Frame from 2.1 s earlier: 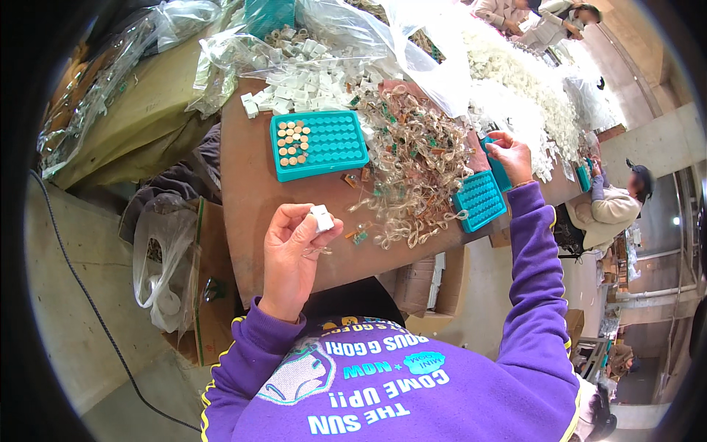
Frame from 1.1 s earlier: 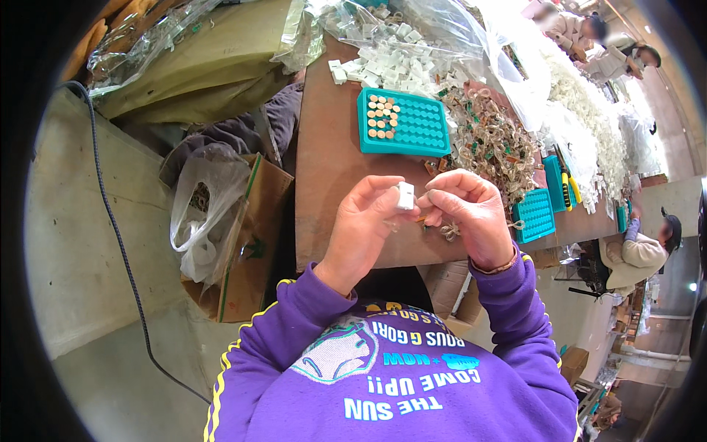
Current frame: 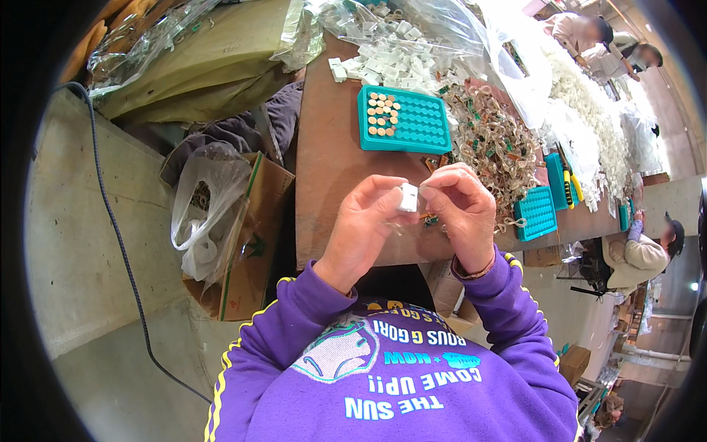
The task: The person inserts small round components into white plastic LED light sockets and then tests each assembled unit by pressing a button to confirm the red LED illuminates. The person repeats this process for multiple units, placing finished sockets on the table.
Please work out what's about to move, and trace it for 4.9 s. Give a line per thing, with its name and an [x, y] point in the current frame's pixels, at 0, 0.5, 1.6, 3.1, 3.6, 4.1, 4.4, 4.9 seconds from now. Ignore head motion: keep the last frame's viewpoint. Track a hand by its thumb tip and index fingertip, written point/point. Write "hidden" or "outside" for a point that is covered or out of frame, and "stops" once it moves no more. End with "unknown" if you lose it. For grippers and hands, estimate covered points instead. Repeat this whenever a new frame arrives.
left hand: [390, 191]/[401, 182] [392, 190]/[405, 183] [396, 191]/[408, 188] [395, 189]/[405, 186] [396, 190]/[406, 189] [394, 190]/[405, 187] [398, 195]/[405, 190] [414, 76]/[434, 49]
right hand: [422, 194]/[424, 189] [426, 197]/[426, 190] [424, 199]/[424, 194] [417, 200]/[421, 195] [420, 200]/[422, 195] [419, 200]/[424, 195] [418, 207]/[425, 205] [457, 231]/[462, 226]

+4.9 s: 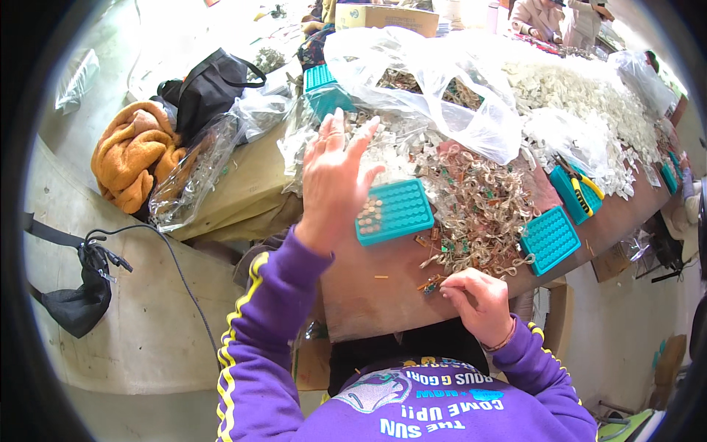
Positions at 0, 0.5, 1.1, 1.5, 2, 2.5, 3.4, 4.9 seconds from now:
coiled LED wire with small circuit board: hidden hidden [435, 250] [432, 290] [421, 298] [425, 293] [402, 334] [406, 331]
left hand: [374, 177]/[377, 150] [404, 160]/[414, 154] [388, 234]/[401, 219] [391, 278]/[400, 262] [380, 284]/[385, 272] [389, 286]/[388, 278] [389, 286]/[405, 281] [392, 290]/[399, 278]
right hand: [449, 291]/[451, 285] [466, 305]/[467, 301] [437, 270]/[438, 234] [411, 292]/[415, 282] [407, 301]/[407, 297] [417, 295]/[415, 282] [409, 303]/[401, 295] [408, 300]/[411, 298]

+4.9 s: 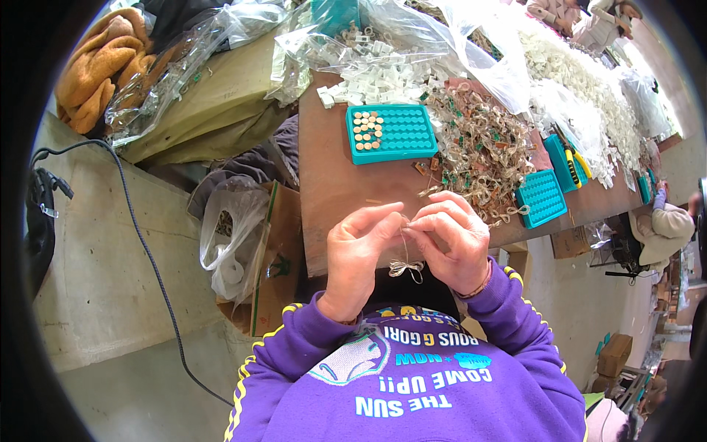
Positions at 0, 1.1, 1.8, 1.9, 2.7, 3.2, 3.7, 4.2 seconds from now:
coiled LED wire with small circuit board: [405, 266] [412, 228] [406, 232] [407, 227] [404, 278] [403, 308] [416, 265] hidden
white hinged plastic battery case: hidden hidden [321, 85] [331, 104] [391, 216] [413, 247] [387, 216] [385, 215]
left hand: [392, 216]/[399, 205] [334, 101]/[324, 87] [323, 102]/[316, 87] [333, 123]/[329, 111] [391, 240]/[382, 228] [404, 269]/[398, 254] [391, 233]/[380, 226] [387, 233]/[374, 227]
right hand: [411, 229]/[418, 228] [415, 235]/[418, 226] [410, 237]/[411, 227] [410, 231]/[408, 224] [402, 242]/[402, 244] [407, 269]/[414, 256] [403, 243]/[403, 241] [406, 243]/[405, 237]

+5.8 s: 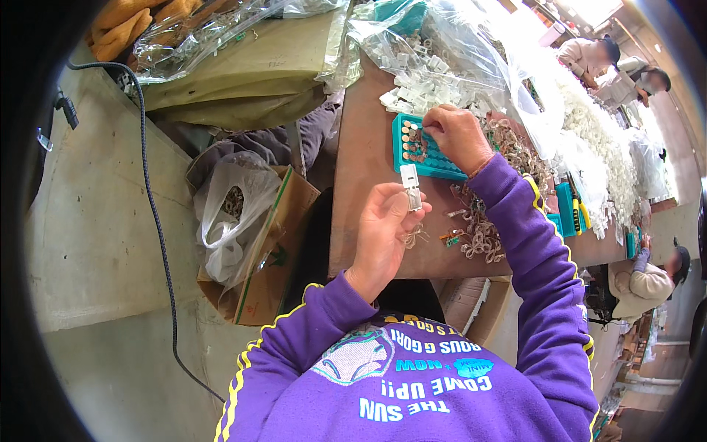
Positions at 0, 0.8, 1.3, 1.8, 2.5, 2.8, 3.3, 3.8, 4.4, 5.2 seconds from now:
white hinged plastic battery case: [411, 187] [419, 189] [418, 188] [409, 186] [414, 190] [413, 190] [414, 190] [414, 190] [414, 190] [424, 194]
small round button battery: [424, 128] [421, 202] [416, 204] [411, 198] [414, 200] [414, 200] [415, 201] [415, 201] [415, 201] hidden
small round button battery: hidden hidden hidden hidden [416, 150] [419, 151] [432, 146] [431, 146] [423, 193] [426, 203]
left hand: [401, 194]/[404, 188] [409, 197]/[410, 193] [405, 194]/[410, 193] [396, 189]/[404, 189] [400, 191]/[406, 192] [399, 191]/[407, 192] [399, 192]/[408, 193] [399, 192]/[407, 192] [400, 193]/[409, 193] [413, 202]/[414, 199]
right hand: [428, 126]/[426, 120] [428, 206]/[429, 201] [429, 209]/[421, 195] [434, 160]/[426, 143] [428, 155]/[424, 147] [431, 155]/[427, 151] [445, 147]/[439, 144] [442, 151]/[437, 144] [432, 199]/[430, 190] [437, 209]/[434, 201]

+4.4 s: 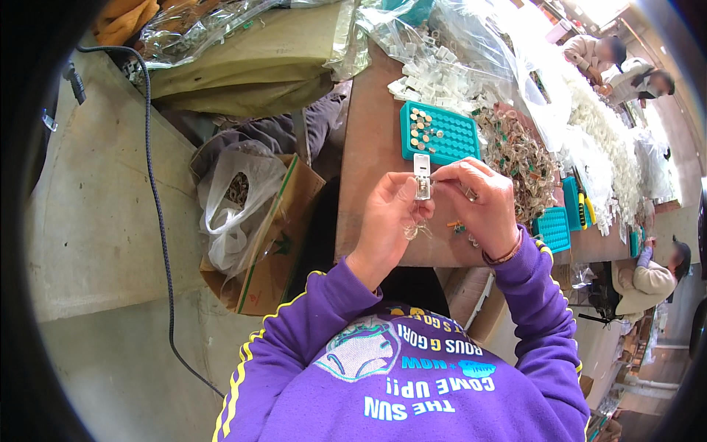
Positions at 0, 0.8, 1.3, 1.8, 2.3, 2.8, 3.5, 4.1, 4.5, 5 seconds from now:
coiled LED wire with small circuit board: [413, 231] [420, 236] [419, 237] [416, 235] [423, 249] [431, 261] [449, 267] [457, 262] [465, 261] [468, 257]
white hinged plastic battery case: [422, 177] [432, 181] [432, 182] [423, 172] [446, 198] [461, 227] [460, 231] [466, 227] [471, 227] [467, 216]
small round button battery: [423, 188] hidden hidden hidden [444, 211] hidden hidden hidden hidden hidden
small round button battery: [432, 179] [434, 189] [431, 190] [438, 197] [444, 204] hidden hidden hidden hidden hidden
left hand: [408, 179]/[417, 180] [421, 188]/[422, 185] [420, 187]/[422, 186] [412, 183]/[417, 183] [433, 194]/[445, 190] [443, 208]/[467, 206] [441, 215]/[464, 215] [459, 229]/[468, 219] [462, 232]/[465, 226] [453, 212]/[464, 205]
right hand: [440, 186]/[439, 176] [445, 195]/[443, 188] [441, 193]/[444, 186] [430, 214]/[427, 187] [450, 188]/[451, 180] [470, 225]/[468, 213] [462, 240]/[465, 217] [462, 237]/[473, 221] [463, 237]/[474, 219] [467, 230]/[472, 208]

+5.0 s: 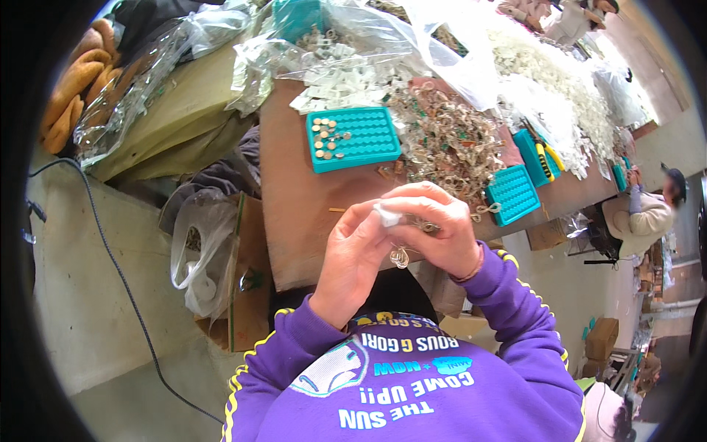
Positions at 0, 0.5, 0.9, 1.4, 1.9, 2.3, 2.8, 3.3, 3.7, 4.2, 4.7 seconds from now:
coiled LED wire with small circuit board: [399, 256] [395, 264] [392, 260] [367, 243] [371, 243] [373, 244] [376, 247] [375, 245] [363, 242] stops
white hinged plastic battery case: [387, 214] [385, 221] [382, 218] [358, 206] [361, 206] [366, 209] [368, 210] [368, 210] [362, 206] stops
left hand: [368, 214]/[383, 203] [366, 218]/[379, 204] [364, 215]/[375, 203] [345, 208]/[350, 195] [349, 209]/[353, 197] [350, 211]/[354, 199] [353, 212]/[355, 200] [352, 211]/[355, 200] [346, 205]/[353, 195] stops
right hand: [392, 228]/[386, 205] [399, 226]/[388, 208] [395, 225]/[389, 205] [503, 168]/[500, 156] [501, 132]/[502, 129] [504, 135]/[505, 134] [512, 137]/[509, 131] [514, 137]/[512, 133] [518, 136]/[516, 132] [515, 144]/[512, 137] [506, 149]/[505, 145]

